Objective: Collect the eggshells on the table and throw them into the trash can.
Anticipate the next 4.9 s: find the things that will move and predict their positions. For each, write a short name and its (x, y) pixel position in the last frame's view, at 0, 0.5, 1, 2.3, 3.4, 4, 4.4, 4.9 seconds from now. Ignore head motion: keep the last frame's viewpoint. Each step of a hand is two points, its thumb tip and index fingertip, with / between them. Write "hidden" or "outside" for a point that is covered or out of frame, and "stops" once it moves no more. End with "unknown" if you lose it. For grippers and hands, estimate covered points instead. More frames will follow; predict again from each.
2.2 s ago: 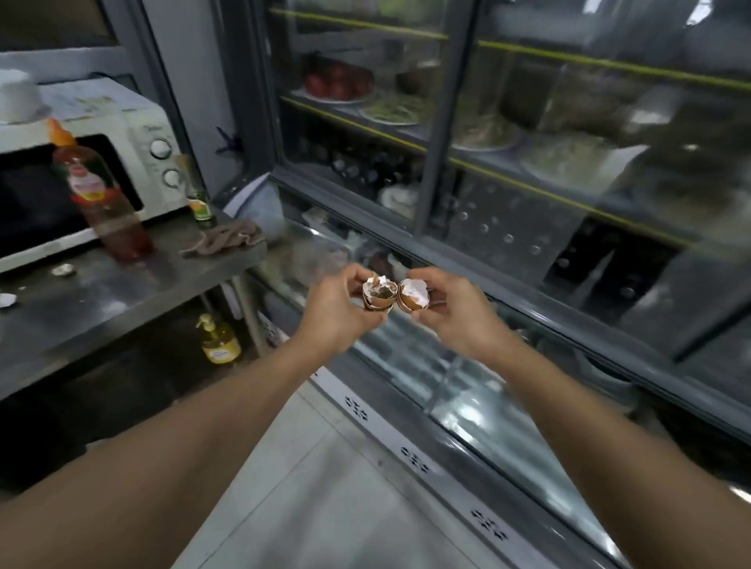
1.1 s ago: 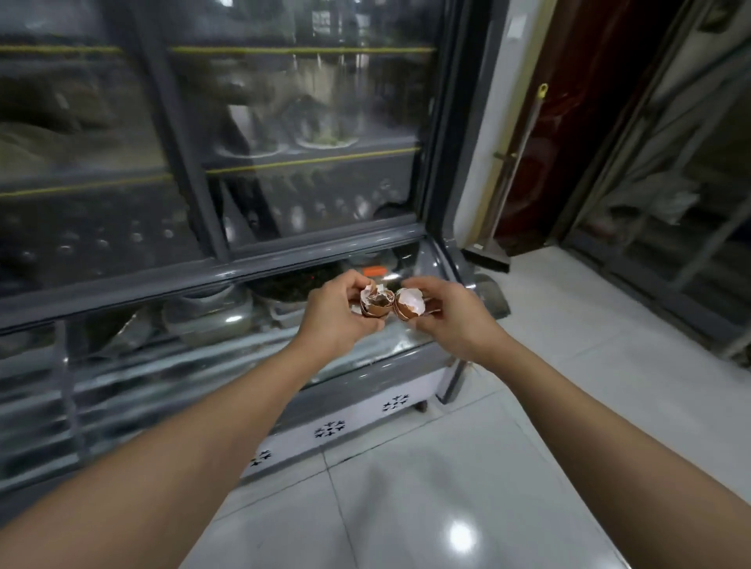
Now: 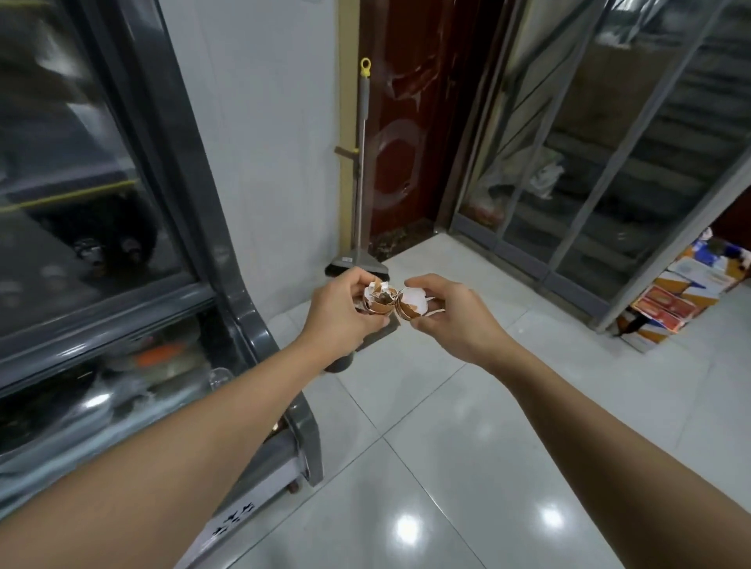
stack of cracked brown eggshells: (380, 298) (397, 221) (379, 213) (331, 304) hidden hidden hidden hidden
stack of eggshell halves with white inside: (412, 303) (418, 223) (393, 212) (339, 299) hidden hidden hidden hidden
black trash can with clear liner: (339, 361) (339, 361) (339, 361) (339, 361) (339, 361) (335, 351) (332, 332) (329, 302)
left hand: (393, 321)/(385, 289) (406, 238)/(399, 215) (388, 225)/(380, 208) (337, 305)/(329, 300) (330, 340)/(309, 343) (325, 347)/(318, 348) (320, 324)/(313, 326) (321, 291)/(313, 293)
right hand: (410, 319)/(401, 284) (417, 236)/(408, 213) (398, 221)/(383, 205) (342, 301)/(333, 299) (350, 319)/(341, 307) (350, 319)/(340, 308) (351, 294)/(340, 286) (358, 254)/(342, 247)

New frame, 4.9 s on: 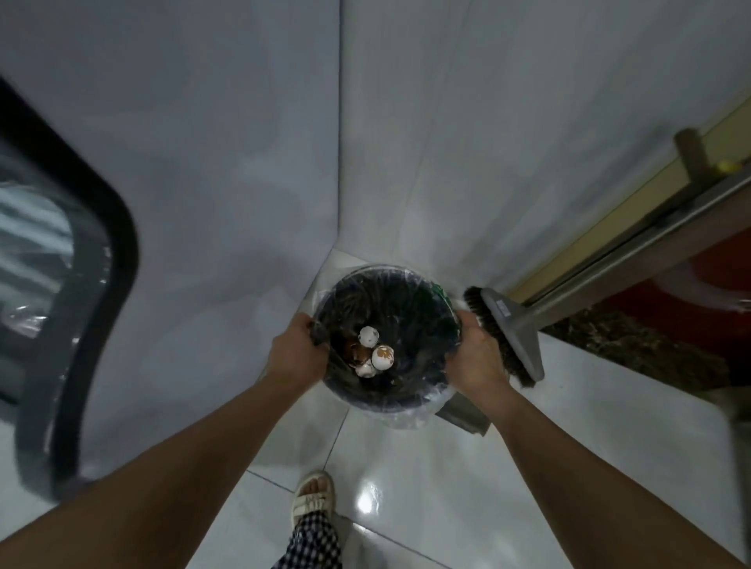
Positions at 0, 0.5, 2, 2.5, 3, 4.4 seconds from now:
black trash can with clear liner: (385, 340) (319, 433) hidden hidden outside outside
left hand: (320, 339)/(312, 328) (187, 529)/(172, 507) unknown
right hand: (453, 352)/(450, 310) (414, 463)/(406, 405) unknown

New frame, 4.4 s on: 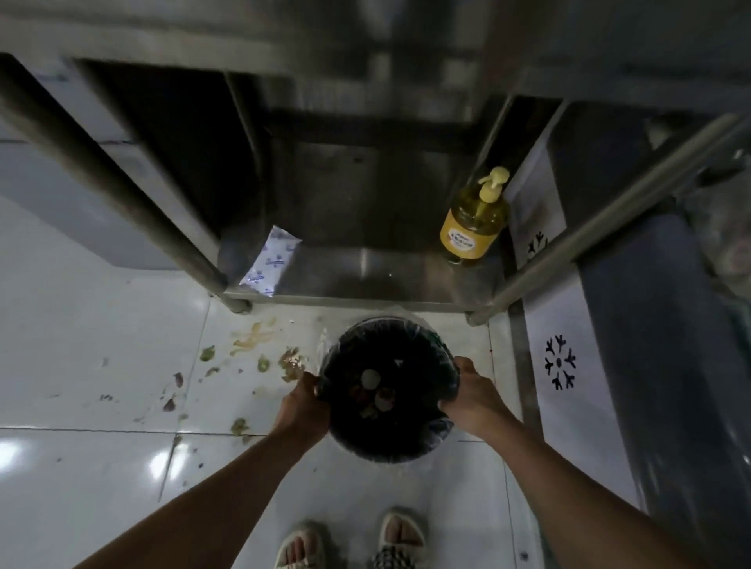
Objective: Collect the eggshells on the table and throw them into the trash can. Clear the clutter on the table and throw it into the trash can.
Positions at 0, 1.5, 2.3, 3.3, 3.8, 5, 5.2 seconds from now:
black trash can with clear liner: (387, 388) (378, 363) stops
left hand: (323, 394)/(325, 389) (318, 329)/(294, 284) outside outside outside outside outside
right hand: (440, 401)/(449, 365) (424, 337)/(453, 268) outside outside outside outside outside

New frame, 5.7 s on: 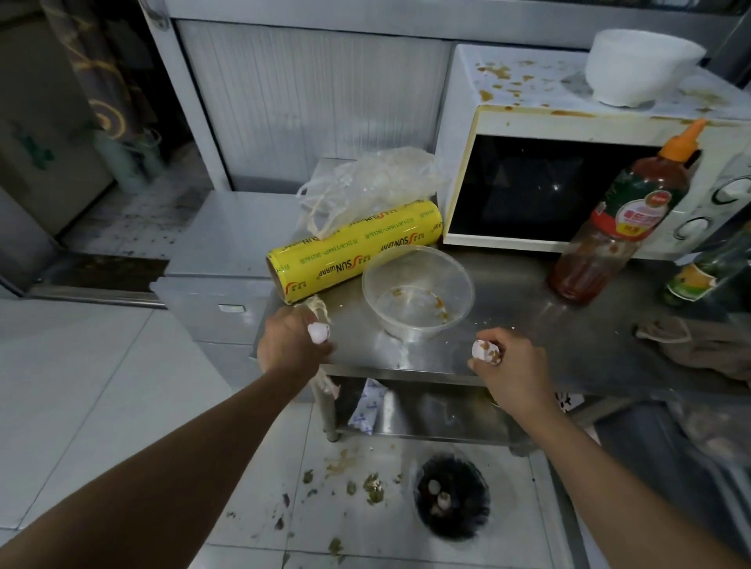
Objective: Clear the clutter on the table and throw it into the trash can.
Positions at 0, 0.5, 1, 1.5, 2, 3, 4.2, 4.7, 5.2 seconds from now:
small cracked eggshell piece: (486, 351) (477, 371) (540, 418) (583, 495) (501, 504) hidden hidden hidden hidden
eggshell half: (318, 333) (314, 354) (410, 413) (491, 479) (461, 493) hidden hidden hidden hidden
crumpled strip of plastic wrap: (315, 313) (318, 325) (420, 376) (490, 444) (464, 467) hidden hidden hidden hidden
left hand: (332, 343)/(314, 323) (324, 364)/(310, 343) (426, 430)/(410, 399) (504, 496)/(490, 466) (466, 501)/(460, 481) (470, 514)/(455, 475) (561, 418)/(543, 368) (589, 392)/(567, 352) (555, 370)/(536, 336)
right hand: (471, 360)/(476, 343) (462, 379)/(468, 363) (515, 425)/(522, 400) (556, 488)/(557, 469) (489, 504)/(490, 488) (497, 520)/(502, 481) (688, 429)/(710, 383) (607, 430)/(626, 372) (591, 354)/(611, 320)

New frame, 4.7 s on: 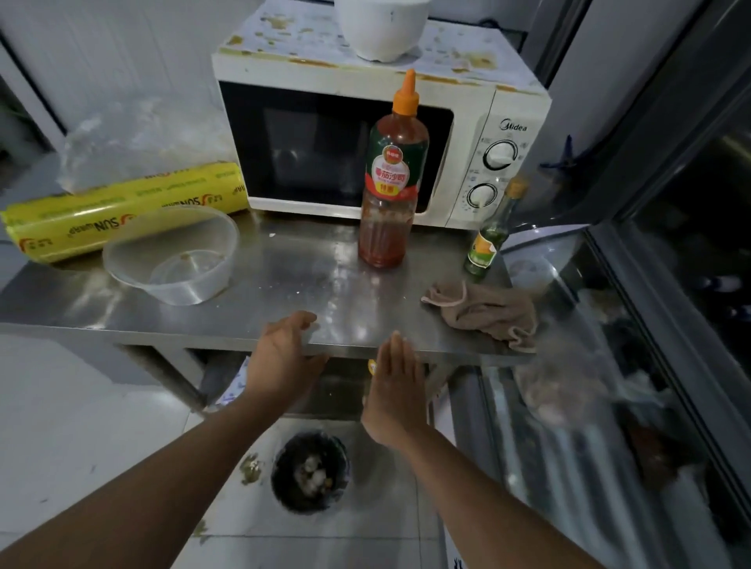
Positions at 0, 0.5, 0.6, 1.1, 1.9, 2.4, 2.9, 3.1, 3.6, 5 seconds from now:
left hand: (325, 350)/(313, 312) (306, 331)/(294, 297) (300, 331)/(288, 298) (271, 326)/(258, 291) (257, 309)/(230, 282) (248, 334)/(221, 313) (258, 358)/(232, 333) (259, 370)/(235, 345) (262, 375)/(236, 350) (246, 366)/(221, 347)
right hand: (368, 391)/(389, 333) (367, 317)/(399, 285) (338, 330)/(364, 293) (312, 339)/(324, 298) (270, 255)/(262, 232) (295, 314)/(273, 289) (305, 323)/(301, 289) (356, 330)/(362, 293) (328, 340)/(354, 295) (283, 348)/(264, 312)

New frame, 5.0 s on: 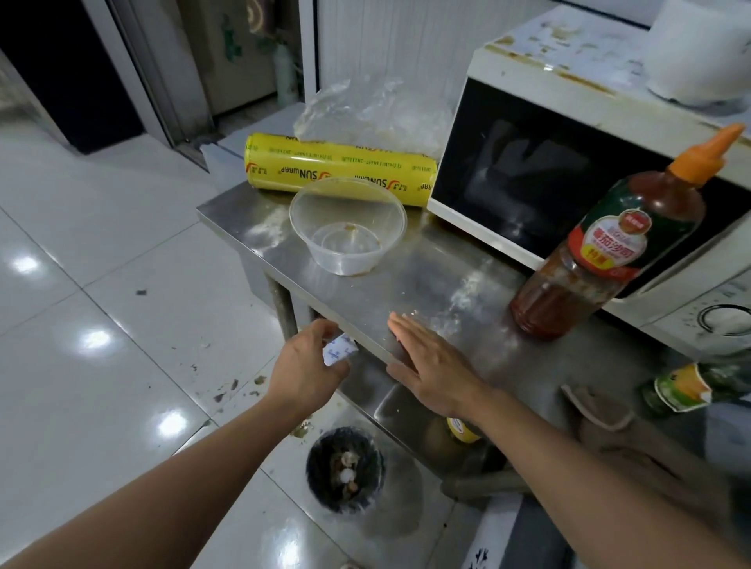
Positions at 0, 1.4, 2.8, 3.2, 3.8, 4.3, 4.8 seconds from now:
black trash can with clear liner: (345, 469) (345, 469) (341, 476) (323, 474) (326, 450) (342, 433) (371, 437)
left hand: (347, 357)/(336, 326) (316, 445)/(314, 411) (309, 469)/(305, 462) (280, 460)/(280, 452) (267, 429)/(272, 418) (277, 412)/(281, 406) (310, 424)/(308, 418)
right hand: (387, 361)/(388, 315) (380, 458)/(376, 428) (367, 476)/(366, 454) (360, 471)/(352, 443) (381, 429)/(377, 390) (487, 406)/(487, 368) (607, 448)/(642, 423)

